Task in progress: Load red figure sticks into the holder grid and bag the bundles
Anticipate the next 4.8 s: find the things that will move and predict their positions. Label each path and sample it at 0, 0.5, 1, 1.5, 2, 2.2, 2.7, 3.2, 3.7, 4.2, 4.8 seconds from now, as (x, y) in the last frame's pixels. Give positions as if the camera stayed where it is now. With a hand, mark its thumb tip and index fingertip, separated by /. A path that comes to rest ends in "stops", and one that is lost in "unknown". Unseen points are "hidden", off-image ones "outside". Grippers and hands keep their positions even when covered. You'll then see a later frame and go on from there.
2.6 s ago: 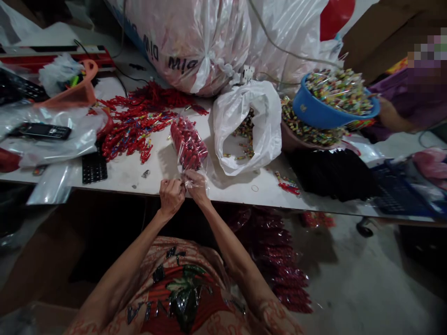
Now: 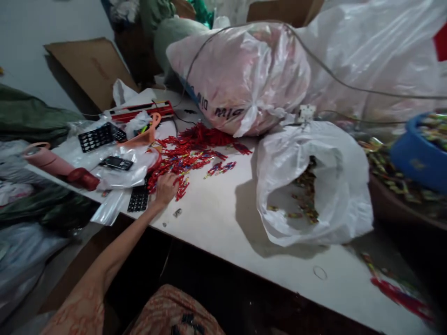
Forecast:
black perforated holder grid: (139, 196) (139, 196) (139, 196) (136, 195) (170, 215) (183, 224) (190, 224) (200, 225) stops
red figure stick: hidden hidden hidden hidden hidden (203, 199) (216, 207) (220, 207) (184, 210) (184, 203) hidden
red figure stick: hidden hidden hidden hidden hidden hidden hidden hidden hidden (199, 193) (190, 203)
left hand: (178, 183)/(180, 179) (186, 182)/(190, 176) (188, 195)/(193, 192) (142, 210)/(143, 197) (163, 226)/(163, 216) (180, 241)/(178, 227) (185, 224)/(188, 213) (185, 223)/(183, 210) (178, 222)/(181, 208) (186, 203)/(190, 198) (194, 206)/(192, 193)

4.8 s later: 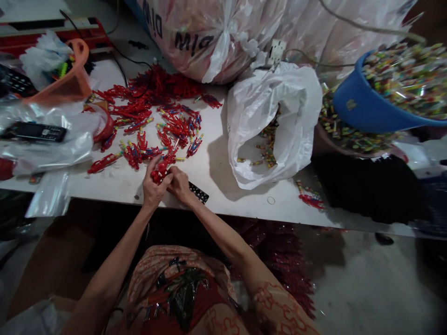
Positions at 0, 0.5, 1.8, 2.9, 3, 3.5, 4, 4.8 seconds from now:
red figure stick: hidden hidden hidden (175, 151) (184, 158) (171, 171) hidden hidden
red figure stick: hidden hidden hidden hidden hidden (195, 146) (194, 146) (174, 191)
left hand: (169, 172)/(163, 158) (171, 173)/(165, 156) (175, 169)/(170, 157) (160, 177)/(155, 165) (158, 175)/(155, 166) (160, 177)/(156, 165) (162, 181)/(167, 170) (161, 181)/(166, 166)
right hand: (166, 176)/(166, 175) (168, 178)/(167, 178) (169, 179)/(171, 182) (184, 160)/(179, 158) (178, 170)/(176, 169) (166, 178)/(167, 176) (197, 142)/(191, 141) (166, 198)/(166, 195)

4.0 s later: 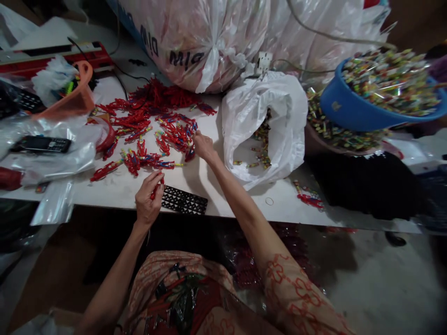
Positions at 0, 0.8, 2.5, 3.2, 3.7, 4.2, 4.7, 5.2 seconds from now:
red figure stick: (190, 151) (172, 194) hidden hidden hidden hidden hidden hidden
left hand: (160, 185)/(164, 174) (159, 185)/(164, 170) (160, 185)/(166, 176) (159, 185)/(165, 170) (153, 195)/(156, 178) (150, 189)/(155, 175) stops
right hand: (194, 148)/(188, 147) (165, 202)/(165, 200) unknown

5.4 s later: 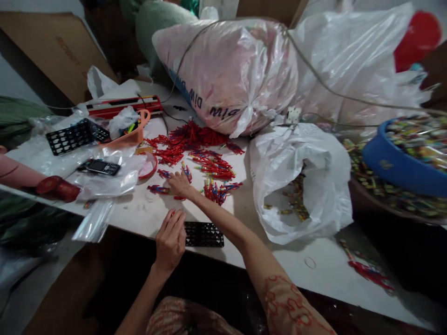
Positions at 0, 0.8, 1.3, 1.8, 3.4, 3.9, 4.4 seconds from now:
red figure stick: hidden (193, 213) (196, 222) (183, 233) hidden hidden hidden
red figure stick: hidden (190, 200) (190, 200) (190, 200) hidden hidden (211, 206)
right hand: (172, 184)/(168, 181) (204, 225)/(200, 217) (185, 237)/(186, 233) (191, 226)/(184, 223) (204, 207)/(202, 211) (204, 202)/(202, 205) (213, 211)/(212, 210)

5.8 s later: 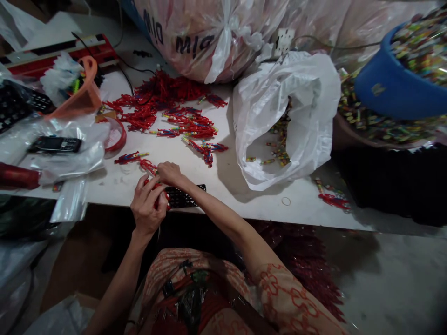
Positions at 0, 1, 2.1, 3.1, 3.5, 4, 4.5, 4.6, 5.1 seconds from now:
red figure stick: (207, 155) (210, 157) (218, 163) (214, 166) (190, 171) (172, 197) hidden hidden hidden
red figure stick: hidden (193, 156) (193, 156) (193, 156) (193, 156) (193, 156) (179, 156) (182, 163) (173, 189)
left hand: (160, 192)/(167, 186) (162, 188)/(167, 174) (164, 188)/(168, 174) (164, 186)/(168, 174) (163, 186)/(168, 174) (171, 189)/(168, 173) (166, 189)/(167, 173) (166, 188)/(168, 173) (174, 191)/(176, 174)

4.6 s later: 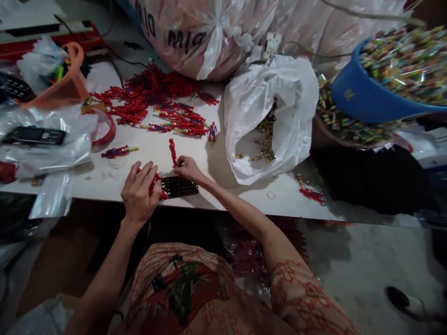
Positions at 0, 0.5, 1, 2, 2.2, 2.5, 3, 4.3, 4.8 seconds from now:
red figure stick: (173, 154) (164, 179) hidden hidden hidden hidden hidden hidden hidden
red figure stick: (117, 153) (117, 153) (117, 153) (117, 153) (117, 153) (142, 153) (186, 152) (195, 177) (196, 177)
left hand: (157, 181)/(159, 166) (166, 184)/(167, 167) (159, 181)/(164, 170) (162, 182)/(166, 168) (161, 181)/(165, 168) (159, 181)/(164, 164) (173, 177)/(177, 162) stops
right hand: (175, 169)/(173, 167) (166, 187)/(164, 183) (216, 153)/(211, 143) (167, 179)/(164, 178) (149, 151)/(143, 151) unknown

